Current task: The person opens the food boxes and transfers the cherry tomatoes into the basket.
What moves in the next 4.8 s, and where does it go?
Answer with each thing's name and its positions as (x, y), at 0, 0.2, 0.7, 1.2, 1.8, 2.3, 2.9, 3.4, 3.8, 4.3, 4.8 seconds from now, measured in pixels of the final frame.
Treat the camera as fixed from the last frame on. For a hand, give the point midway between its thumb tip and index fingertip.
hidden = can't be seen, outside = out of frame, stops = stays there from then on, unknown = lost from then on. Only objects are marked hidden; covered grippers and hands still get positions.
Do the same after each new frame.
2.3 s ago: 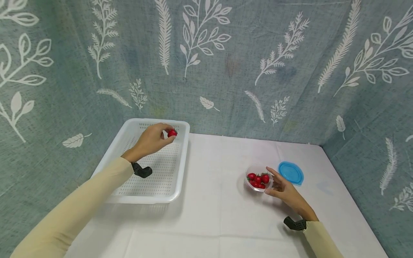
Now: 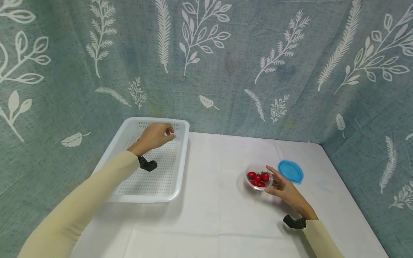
left hand: (167, 135) (177, 135) (202, 142) (225, 154) (245, 170) (249, 180) (248, 185) (249, 185) (248, 182) (248, 180) (248, 176)

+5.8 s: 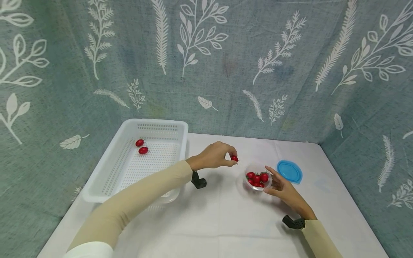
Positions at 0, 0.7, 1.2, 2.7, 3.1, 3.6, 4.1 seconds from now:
small red cherry tomato: (234, 158) (213, 143) (194, 136) (155, 142) (155, 145) (153, 148) (153, 148)
left hand: (228, 162) (207, 146) (188, 138) (149, 143) (148, 146) (150, 143) (171, 137)

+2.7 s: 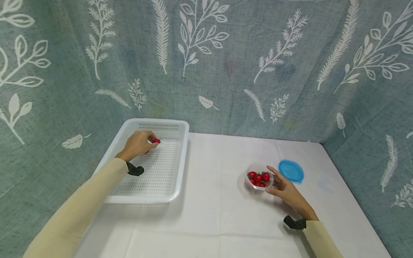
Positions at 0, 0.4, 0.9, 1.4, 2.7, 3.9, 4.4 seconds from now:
left hand: (150, 143) (149, 146) (151, 142) (172, 136) (236, 164) (253, 181) (252, 181)

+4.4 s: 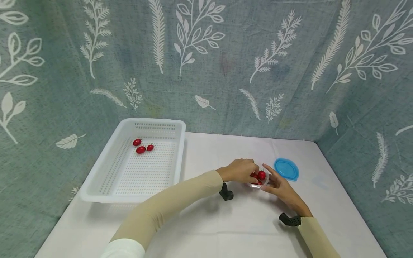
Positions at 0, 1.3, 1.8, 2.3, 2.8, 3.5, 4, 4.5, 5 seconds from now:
plump red cherry tomato: (261, 176) (262, 176) (261, 172) (263, 175) (259, 169) (242, 155) (230, 146) (215, 137) (198, 132)
left hand: (248, 179) (252, 179) (254, 174) (255, 176) (252, 170) (234, 154) (223, 149) (209, 138) (191, 133)

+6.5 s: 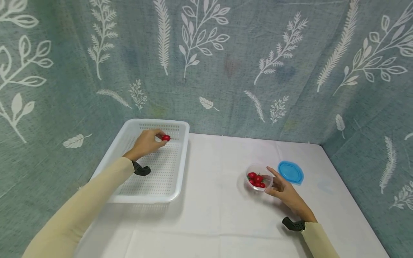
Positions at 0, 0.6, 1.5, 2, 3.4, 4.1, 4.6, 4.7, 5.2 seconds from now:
plump red cherry tomato: (166, 138) (164, 142) (163, 147) stops
left hand: (159, 140) (157, 144) (159, 142) (179, 137) (238, 165) (251, 185) stops

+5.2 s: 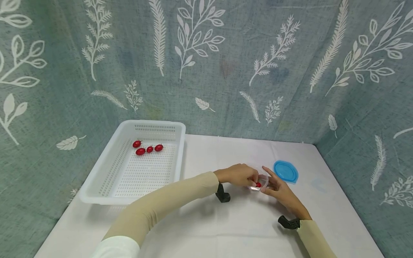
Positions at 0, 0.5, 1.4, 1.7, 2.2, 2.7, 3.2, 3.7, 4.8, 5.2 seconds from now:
red cherry tomato with green stem: hidden hidden (251, 176) (250, 177) (251, 174) (246, 167) (233, 158) (216, 149) (181, 145) (169, 145)
left hand: (247, 184) (246, 185) (246, 181) (245, 182) (244, 177) (239, 170) (227, 161) (210, 151) (175, 147) (163, 147)

